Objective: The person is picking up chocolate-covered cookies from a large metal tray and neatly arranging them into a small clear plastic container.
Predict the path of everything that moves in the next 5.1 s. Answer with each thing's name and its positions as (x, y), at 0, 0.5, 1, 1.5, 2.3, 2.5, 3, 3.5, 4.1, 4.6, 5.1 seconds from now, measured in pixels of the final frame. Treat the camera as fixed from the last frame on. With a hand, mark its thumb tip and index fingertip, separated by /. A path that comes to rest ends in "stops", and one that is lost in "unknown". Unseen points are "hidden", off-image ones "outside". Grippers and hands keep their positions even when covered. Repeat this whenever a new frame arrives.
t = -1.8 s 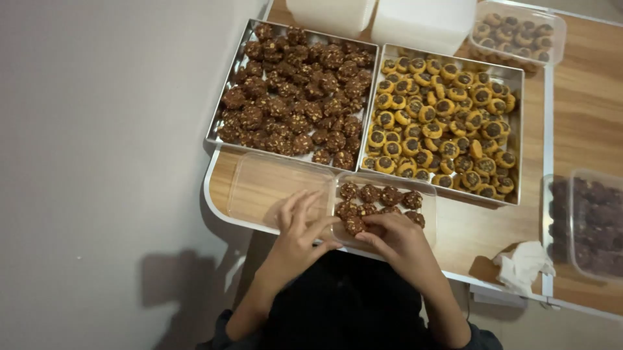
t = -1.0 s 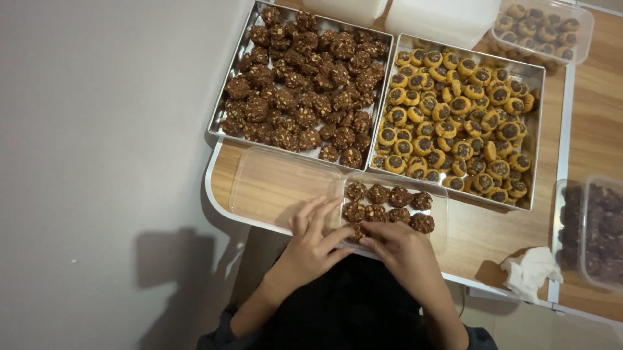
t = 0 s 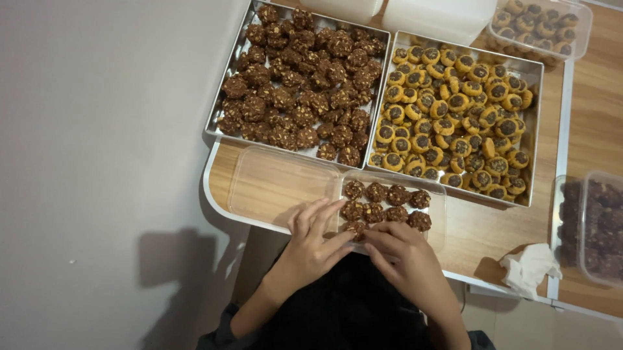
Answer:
chocolate nut cookie: (355, 230) (357, 230) (356, 230) (377, 196) hidden hidden hidden hidden hidden hidden hidden
chocolate nut cookie: (307, 137) (307, 137) (307, 137) (307, 137) (307, 137) (307, 137) (305, 121) (364, 217) (352, 231) stops
left hand: (356, 247)/(351, 236) (358, 247)/(345, 228) (356, 244)/(344, 228) (328, 231)/(321, 198) (314, 202)/(314, 196) (314, 203)/(314, 198) (315, 204)/(315, 197) (317, 205)/(316, 198) (317, 205)/(316, 197) (317, 205)/(317, 196) (347, 248)/(329, 213)
right hand: (368, 248)/(362, 234) (384, 235)/(375, 220) (357, 240)/(357, 222) (373, 198)/(369, 188) (321, 141)/(316, 131) (320, 145)/(309, 126) (308, 142)/(305, 120) (367, 233)/(363, 208) (358, 238)/(356, 225) (360, 236)/(355, 231) (373, 236)/(360, 224)

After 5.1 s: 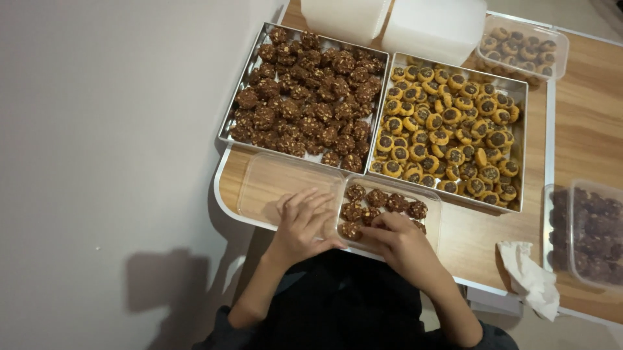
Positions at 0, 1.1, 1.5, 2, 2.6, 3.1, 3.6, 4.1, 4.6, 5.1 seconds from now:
chocolate nut cookie: (350, 230) (353, 233) (358, 230) (359, 232) (408, 242) (424, 248) (424, 265) (421, 251) (409, 254) (410, 256)
left hand: (349, 247)/(332, 215) (350, 239)/(335, 225) (348, 230)/(351, 220) (351, 236)/(349, 222) (349, 232)/(347, 223) (353, 234)/(344, 225) (348, 232)/(345, 231) (351, 235)/(345, 231) stops
right hand: (374, 239)/(361, 228) (381, 246)/(355, 231) (385, 249)/(351, 233) (359, 241)/(359, 227) (412, 258)/(407, 236) (430, 260)/(423, 240) (430, 284)/(419, 254) (423, 263)/(421, 243) (424, 258)/(412, 254) (441, 239)/(427, 230)

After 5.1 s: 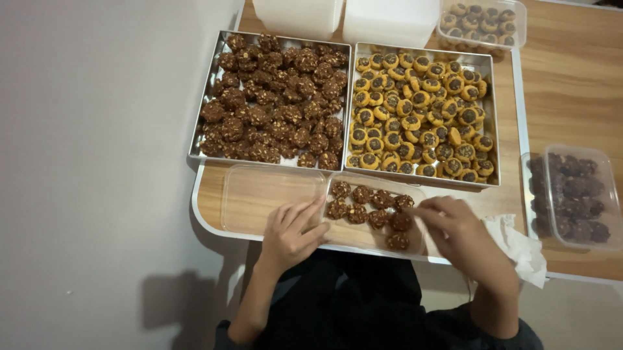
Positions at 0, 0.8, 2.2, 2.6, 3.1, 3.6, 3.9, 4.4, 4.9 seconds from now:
chocolate nut cookie: hidden hidden (304, 104) (290, 103) (342, 205) (371, 239) (367, 240) (345, 232) (338, 226)
left hand: (333, 235)/(330, 226) (314, 261)/(310, 239) (310, 110)/(297, 111) (301, 103)/(295, 108) (357, 206)/(347, 205) (367, 239)/(361, 237) (362, 238)/(356, 238) (341, 231)/(335, 234) (338, 228)/(329, 219)
right hand: (422, 223)/(408, 215) (449, 197)/(446, 191) (451, 201)/(445, 196) (450, 201)/(445, 196) (452, 203)/(445, 197) stops

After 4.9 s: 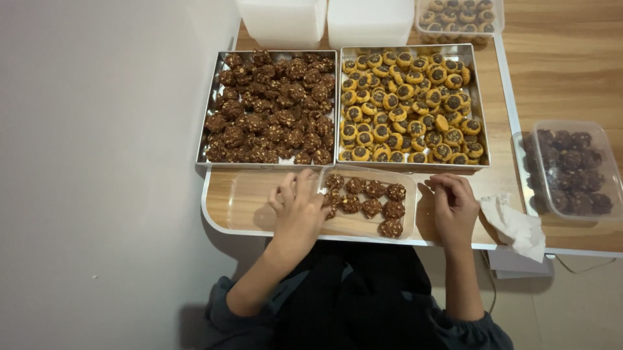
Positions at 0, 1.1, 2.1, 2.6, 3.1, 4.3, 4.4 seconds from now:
left hand: (329, 214)/(320, 206) (335, 227)/(324, 215) (327, 213)/(333, 200) (328, 211)/(329, 196) (328, 210)/(328, 199) (327, 200)/(330, 198) (326, 200)/(329, 199)
right hand: (440, 184)/(431, 179) (441, 184)/(433, 180) (353, 220)/(342, 214) (343, 227)/(337, 215) (339, 226)/(335, 215) (335, 223)/(333, 216) (340, 221)/(335, 216)

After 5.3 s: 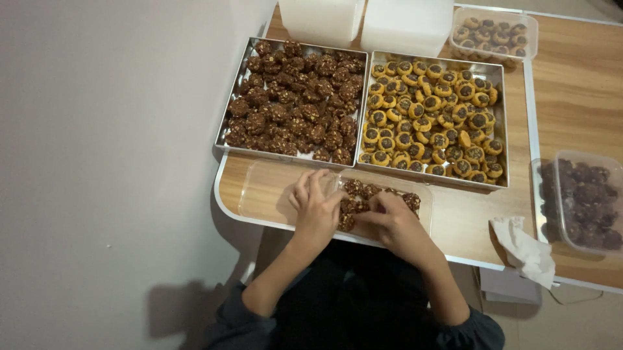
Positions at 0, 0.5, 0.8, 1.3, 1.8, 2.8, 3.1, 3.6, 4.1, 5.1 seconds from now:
left hand: (337, 200)/(343, 203) (336, 202)/(342, 205) (337, 201)/(344, 206) (333, 201)/(353, 187) (335, 199)/(348, 188) (337, 202)/(357, 193) (345, 203)/(360, 198) (356, 212)/(357, 206) (359, 211)/(355, 203) (362, 217)/(365, 209)
right hand: (375, 220)/(360, 221) (383, 204)/(372, 205) (387, 203)/(375, 195) (402, 199)/(389, 190) (398, 202)/(385, 192) (395, 201)/(384, 193) (417, 197)/(404, 200) (406, 212)/(392, 213) (390, 219)/(375, 217) (399, 217)/(380, 209)

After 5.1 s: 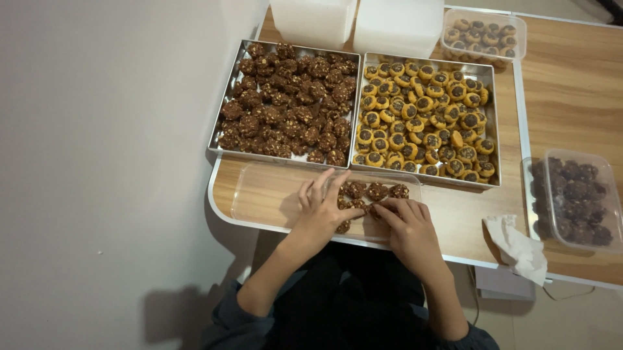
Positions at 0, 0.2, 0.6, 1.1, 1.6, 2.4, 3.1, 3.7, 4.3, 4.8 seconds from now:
left hand: (358, 218)/(360, 210) (339, 201)/(368, 200) (238, 173)/(241, 154) (274, 108)/(282, 96) (318, 68)/(326, 66) (325, 48)/(335, 45) (321, 48)/(332, 49) (317, 68)/(304, 71) (266, 50)/(285, 39) (282, 34)/(273, 37)
right hand: (394, 218)/(375, 210) (407, 214)/(392, 198) (474, 205)/(468, 196) (471, 207)/(463, 198) (471, 206)/(462, 199) stops

